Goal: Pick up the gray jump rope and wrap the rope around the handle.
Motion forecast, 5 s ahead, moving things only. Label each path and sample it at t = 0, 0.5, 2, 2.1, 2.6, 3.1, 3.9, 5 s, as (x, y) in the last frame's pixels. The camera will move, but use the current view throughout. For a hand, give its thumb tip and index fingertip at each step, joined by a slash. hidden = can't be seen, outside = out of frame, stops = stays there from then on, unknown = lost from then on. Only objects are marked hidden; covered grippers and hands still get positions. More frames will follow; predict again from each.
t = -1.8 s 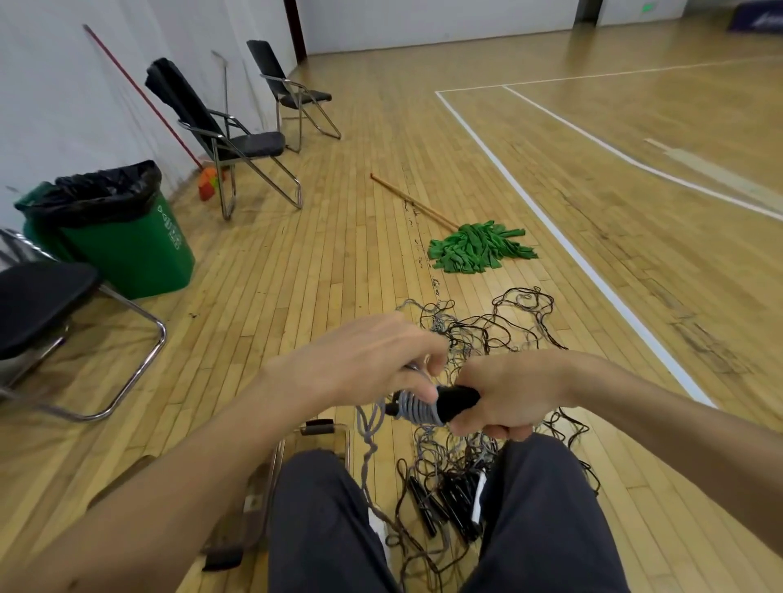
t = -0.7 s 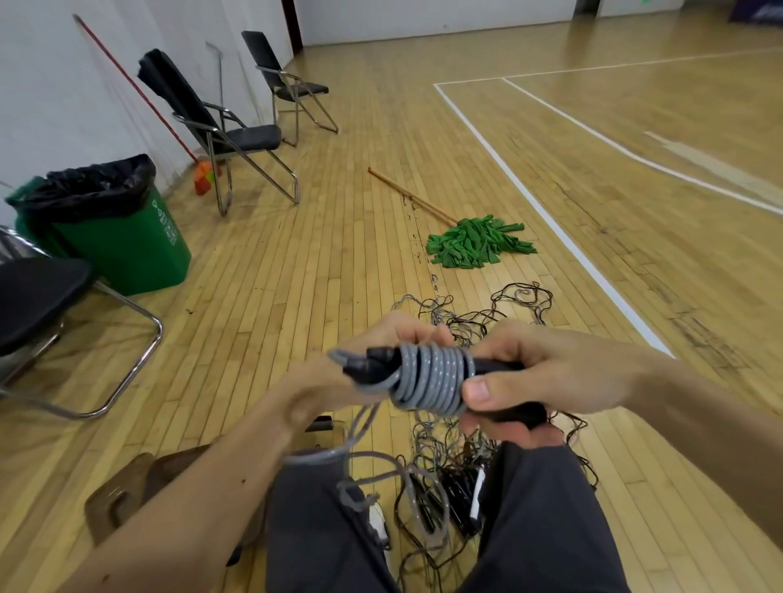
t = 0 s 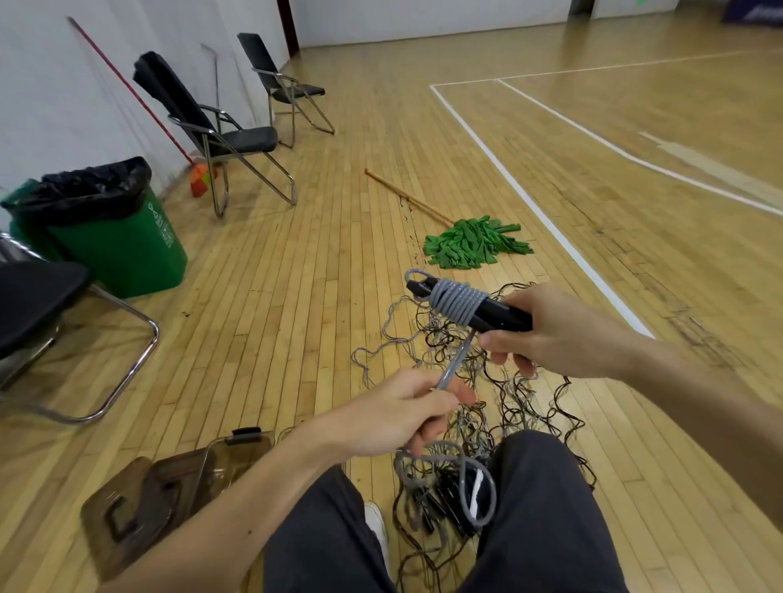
gray jump rope with black handles: (460, 303) (455, 347) (475, 336) (465, 325) (457, 305) (449, 330) (424, 479) (471, 470)
left hand: (453, 395)/(471, 404) (450, 369)/(425, 393) (467, 456)/(496, 423) (476, 434)/(496, 397) (453, 390)/(472, 379) (448, 385)/(456, 390) (427, 388)/(428, 410) (351, 361)/(358, 380)
right hand: (479, 336)/(493, 345) (480, 370)/(492, 369) (505, 372)/(487, 393) (500, 357)/(491, 380) (474, 330)/(489, 343) (465, 348)/(483, 339) (437, 466)/(470, 473) (493, 462)/(503, 479)

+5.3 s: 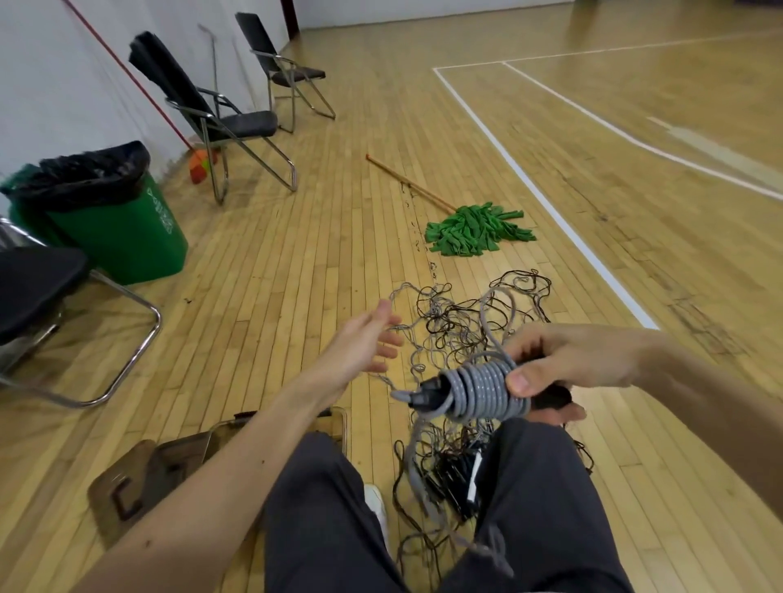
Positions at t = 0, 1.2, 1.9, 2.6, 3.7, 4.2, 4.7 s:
gray jump rope with black handles: (480, 391) (496, 292) (447, 384) (391, 484) (431, 405) (416, 383) (460, 341)
left hand: (391, 299)/(407, 320) (455, 379)/(452, 402) (461, 368)/(415, 357) (306, 269)/(329, 292) (406, 330)/(472, 375) (449, 386)/(446, 373) (450, 388)/(438, 420)
right hand: (495, 385)/(520, 409) (513, 289)/(507, 324) (455, 366)/(469, 394) (415, 475)/(443, 508) (457, 407)/(464, 445) (438, 420)/(455, 435) (485, 389)/(492, 378)

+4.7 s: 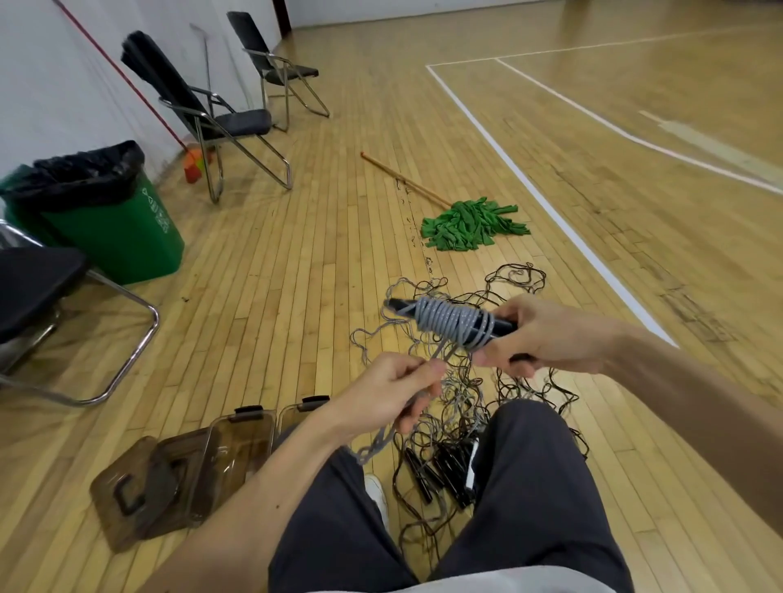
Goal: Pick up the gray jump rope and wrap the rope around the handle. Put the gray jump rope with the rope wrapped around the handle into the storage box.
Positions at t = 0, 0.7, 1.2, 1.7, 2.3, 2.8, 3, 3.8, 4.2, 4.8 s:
gray jump rope with black handles: (453, 322) (455, 328) (439, 384) (414, 457) (432, 329) (414, 325) (355, 361) (184, 470) (234, 488) (251, 491)
left hand: (444, 368)/(433, 398) (418, 352)/(418, 362) (431, 389)/(418, 379) (469, 395)/(427, 379) (414, 328)/(424, 359) (405, 336)/(418, 324) (339, 337)/(358, 347) (197, 459)/(193, 471) (236, 486)/(234, 498) (238, 459)/(239, 464)
right hand: (478, 366)/(484, 356) (454, 358)/(474, 360) (439, 407)/(468, 405) (443, 479)/(477, 461) (448, 315)/(447, 358) (411, 335)/(416, 341) (347, 381)/(366, 355) (206, 471)/(198, 460) (247, 492)/(242, 495) (239, 447)/(237, 451)

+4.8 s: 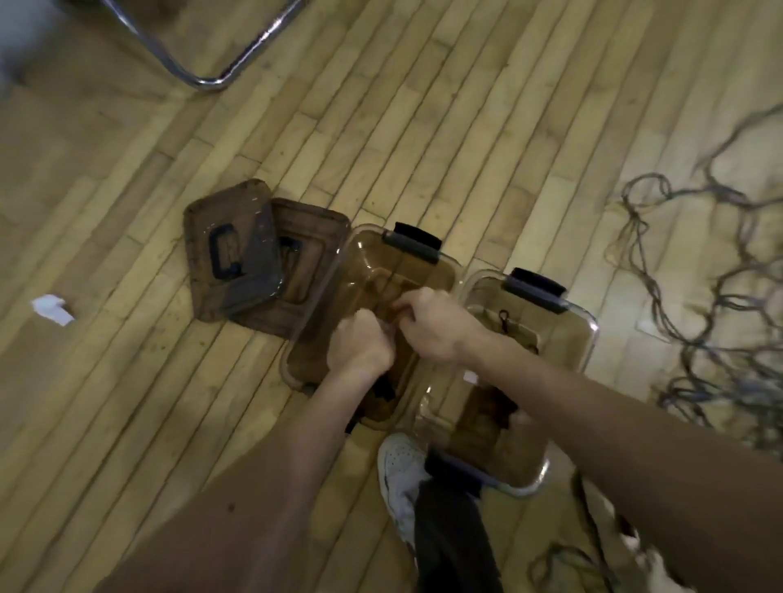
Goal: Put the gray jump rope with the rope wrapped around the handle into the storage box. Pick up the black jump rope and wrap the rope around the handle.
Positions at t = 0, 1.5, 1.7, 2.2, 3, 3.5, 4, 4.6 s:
black jump rope: hidden (609, 535) (632, 541) hidden hidden hidden hidden hidden
left hand: (392, 326)/(389, 331) (602, 453)/(596, 453) (627, 456)/(620, 448) unknown
right hand: (406, 316)/(398, 315) (680, 511)/(657, 517) (710, 519)/(698, 536) outside unknown

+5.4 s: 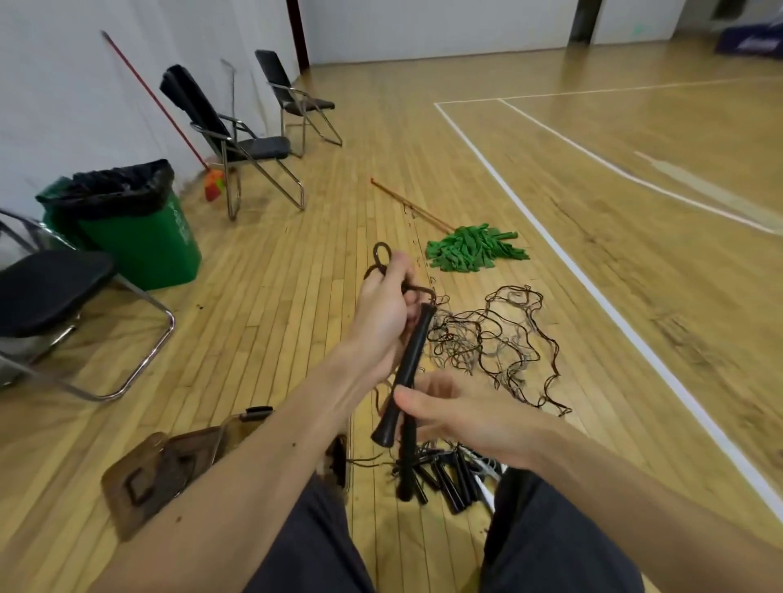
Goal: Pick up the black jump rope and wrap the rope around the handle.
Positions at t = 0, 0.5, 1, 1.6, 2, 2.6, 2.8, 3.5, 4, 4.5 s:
black jump rope: (407, 385) (469, 346) (452, 349) (470, 354) (466, 376) (451, 365) (448, 341) (478, 329) (468, 399) (494, 435)
left hand: (408, 254)/(417, 279) (432, 320)/(466, 361) (443, 336)/(473, 381) (426, 319)/(419, 385) (472, 278)/(459, 333) (424, 278)/(430, 327) (412, 290)/(464, 340) (464, 360)/(461, 364) (443, 390)/(454, 385) (483, 404)/(479, 409)
right hand: (391, 391)/(387, 420) (451, 312)/(463, 337) (440, 336)/(443, 385) (447, 343)/(433, 369) (444, 379)/(430, 386) (440, 391)/(438, 391) (447, 352)/(451, 379) (470, 341)/(482, 368) (459, 411)/(487, 419) (502, 450)/(513, 446)

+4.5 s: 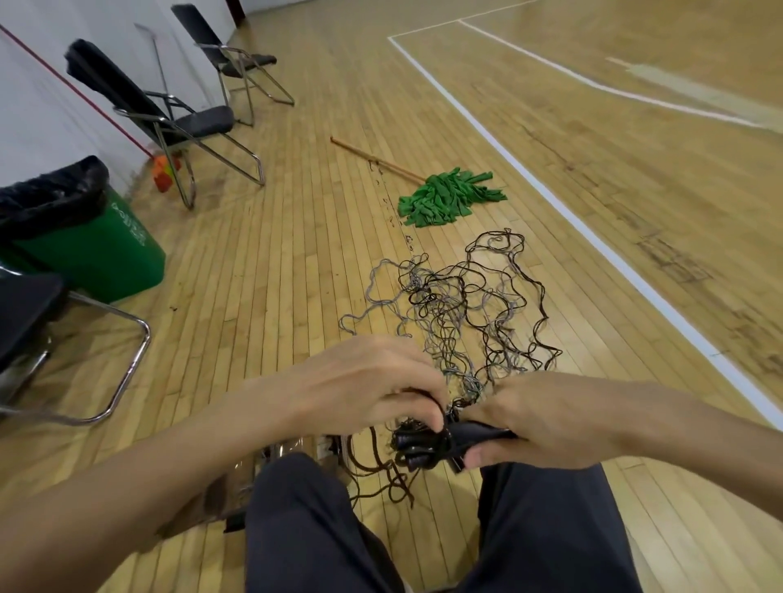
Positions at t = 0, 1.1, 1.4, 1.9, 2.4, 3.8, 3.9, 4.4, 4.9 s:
black jump rope: (450, 440) (490, 299) (471, 338) (469, 405) (444, 443) (459, 302) (457, 311) (458, 374) (435, 430)
left hand: (433, 409)/(433, 411) (468, 338)/(467, 358) (452, 368)/(444, 372) (450, 393)/(451, 385) (450, 392)/(443, 396) (440, 362)/(439, 349) (434, 363)/(433, 350) (433, 384)/(436, 363) (429, 400)/(425, 402)
right hand: (458, 460)/(476, 444) (483, 318)/(497, 327) (469, 350)/(499, 364) (465, 417)/(506, 431) (450, 459)/(495, 469) (458, 321)/(467, 317) (457, 329)/(468, 330) (459, 385)/(477, 390) (446, 449)/(477, 452)

